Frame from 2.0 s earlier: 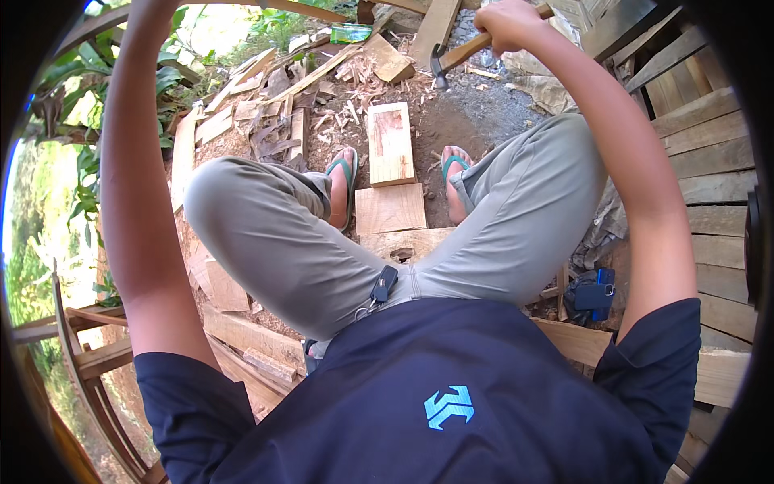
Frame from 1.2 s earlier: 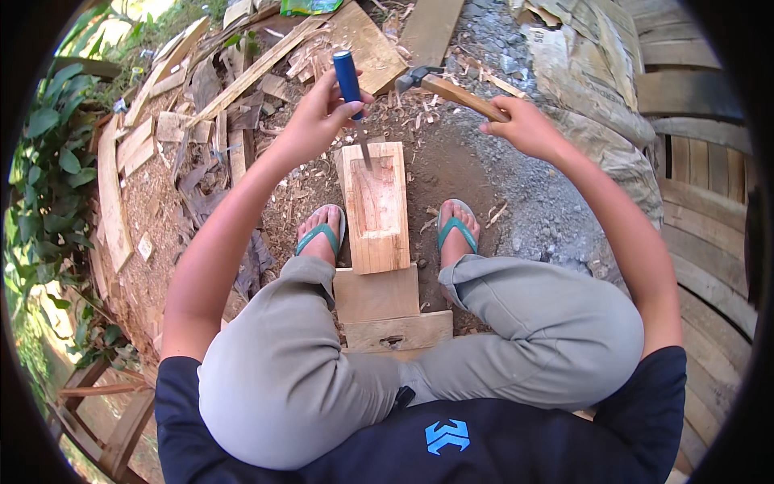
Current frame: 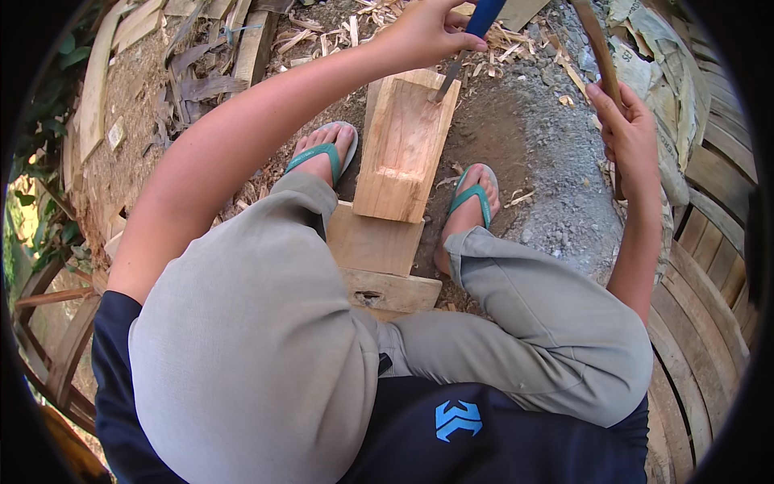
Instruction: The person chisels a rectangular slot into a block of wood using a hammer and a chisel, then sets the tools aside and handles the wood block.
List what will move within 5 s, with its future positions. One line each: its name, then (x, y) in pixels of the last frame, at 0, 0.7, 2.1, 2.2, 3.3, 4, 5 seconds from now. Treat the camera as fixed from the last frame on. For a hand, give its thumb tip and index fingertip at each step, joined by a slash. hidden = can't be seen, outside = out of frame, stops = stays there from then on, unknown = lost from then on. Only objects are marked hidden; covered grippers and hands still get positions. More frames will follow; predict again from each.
claw hammer with wooden handle: (600, 51) (581, 48) (594, 61) (595, 64) (635, 107) (597, 62) hidden
chisel with blue handle: (464, 48) (477, 56) (455, 61) (458, 63) (467, 66) (427, 47) (463, 66)
left hand: (483, 45)/(488, 7) (495, 50)/(502, 33) (468, 37)/(485, 17) (468, 38)/(485, 18) (469, 74)/(475, 52) (429, 32)/(432, 11) (488, 46)/(472, 20)
right hand: (590, 87)/(590, 88) (603, 64)/(597, 99) (604, 80)/(596, 111) (603, 80)/(595, 111) (634, 92)/(620, 121) (617, 93)/(605, 109) (612, 81)/(605, 110)

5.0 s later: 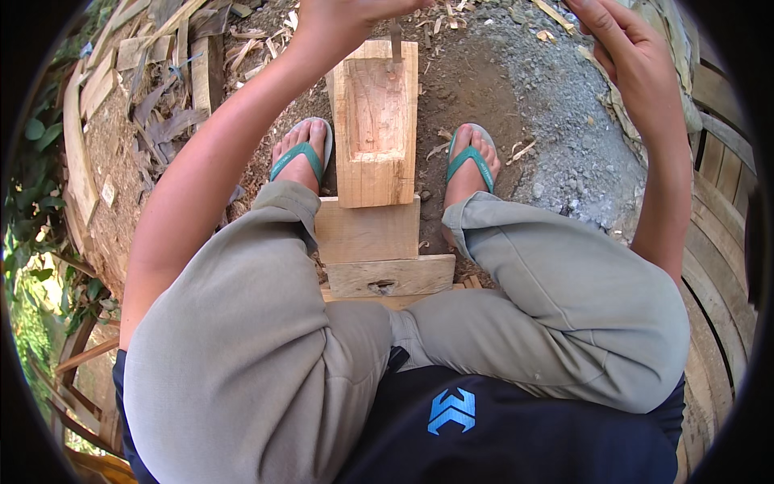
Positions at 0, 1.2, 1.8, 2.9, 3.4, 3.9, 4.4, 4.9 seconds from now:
chisel with blue handle: (394, 27) (399, 28) (394, 29) (396, 36) (395, 38) (390, 39) (362, 42) (381, 34)
left hand: outside outside outside outside outside outside (379, 15)/(364, 17) (389, 7)/(374, 1)
right hand: outside/(568, 23) outside outside outside unknown

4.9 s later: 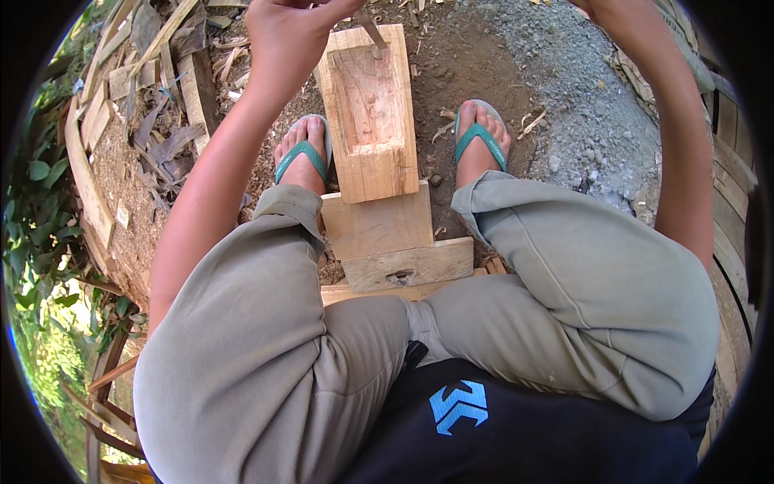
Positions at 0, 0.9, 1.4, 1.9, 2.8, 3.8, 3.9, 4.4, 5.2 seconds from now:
chisel with blue handle: (363, 17) (377, 18) (382, 17) (381, 10) outside outside stops

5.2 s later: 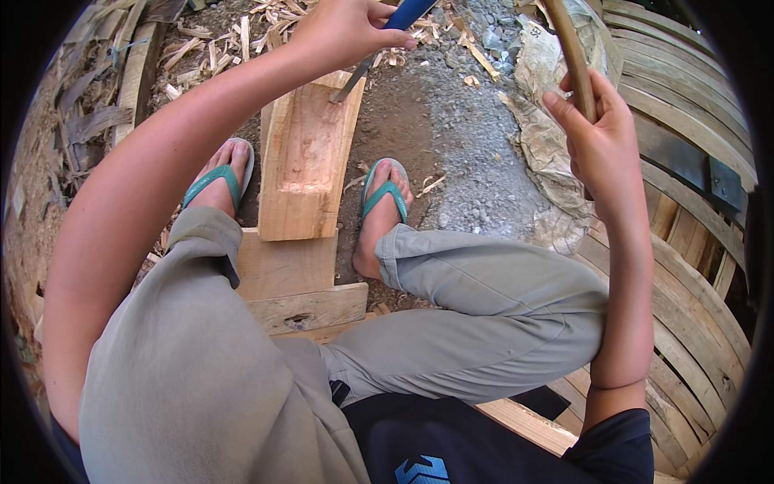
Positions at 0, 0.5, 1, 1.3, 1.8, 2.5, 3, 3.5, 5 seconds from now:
claw hammer with wooden handle: (571, 46) (579, 48) (516, 47) (564, 44) (512, 47) (556, 43) (513, 81) (392, 245) (270, 274)
chisel with blue handle: (383, 40) (387, 41) (387, 41) (386, 40) (386, 41) (384, 39) (366, 54) (349, 59) (362, 54)
left hand: (407, 41)/(395, 30) (409, 42)/(398, 29) (408, 43)/(396, 30) (403, 41)/(393, 24) (402, 44)/(394, 33) (411, 48)/(396, 23) (390, 31)/(373, 27) (373, 33)/(348, 30) (382, 40)/(370, 21)
right hand: (545, 97)/(556, 95) (539, 99)/(547, 91) (526, 105)/(536, 96) (533, 93)/(545, 91) (523, 108)/(538, 104) (524, 100)/(543, 98) (507, 124)/(520, 119) (463, 301)/(468, 274) (313, 299)/(308, 282)

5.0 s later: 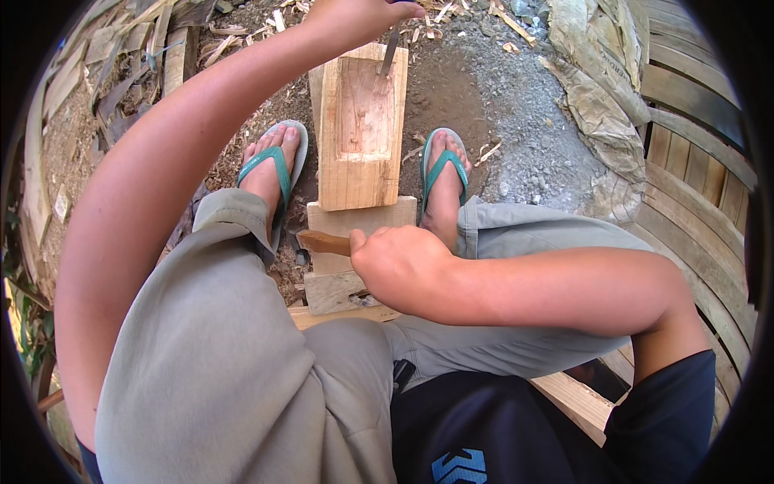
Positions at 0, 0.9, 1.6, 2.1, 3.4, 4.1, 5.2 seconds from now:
claw hammer with wooden handle: (333, 244) outside outside outside outside outside outside
chisel with blue handle: (397, 27) (400, 20) (395, 24) (402, 24) (404, 25) (408, 27) (412, 32)
left hand: (413, 11)/outside (412, 7)/(397, 5) (415, 7)/(396, 5) (414, 11)/(398, 9) (420, 12)/(401, 11) (424, 14)/(410, 6) (426, 24)/(414, 16)
right hand: (377, 267)/(372, 250) (599, 9)/outside (578, 14)/outside (576, 22)/(562, 1) (567, 4)/outside (575, 10)/outside (577, 49)/(565, 27)

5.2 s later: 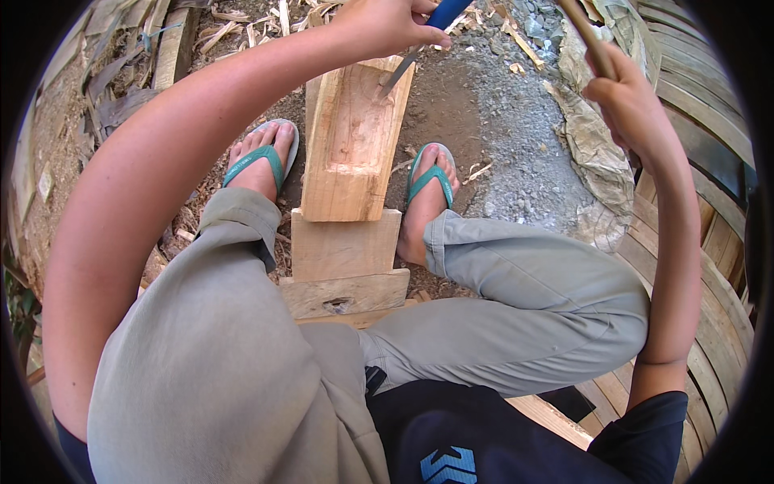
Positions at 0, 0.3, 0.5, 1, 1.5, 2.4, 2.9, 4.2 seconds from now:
claw hammer with wooden handle: (585, 31) (607, 31) (611, 33) (587, 32) (606, 31) (596, 29) (562, 38) (568, 54)
chisel with blue handle: (421, 42) (406, 57) (394, 40) (414, 40) (421, 38) (420, 37) (422, 43) (418, 44)
left hand: (437, 37)/(426, 26) (428, 60)/(409, 36) (413, 35)/(404, 22) (433, 37)/(433, 14) (443, 34)/(443, 14) (439, 38)/(440, 16) (440, 44)/(443, 26) (439, 46)/(436, 33)
right hand: (591, 89)/(583, 62) (602, 75)/(604, 62) (605, 79)/(607, 66) (594, 86)/(591, 56) (598, 79)/(595, 47) (595, 80)/(589, 50) (584, 97)/(578, 70) (578, 114)/(587, 105)

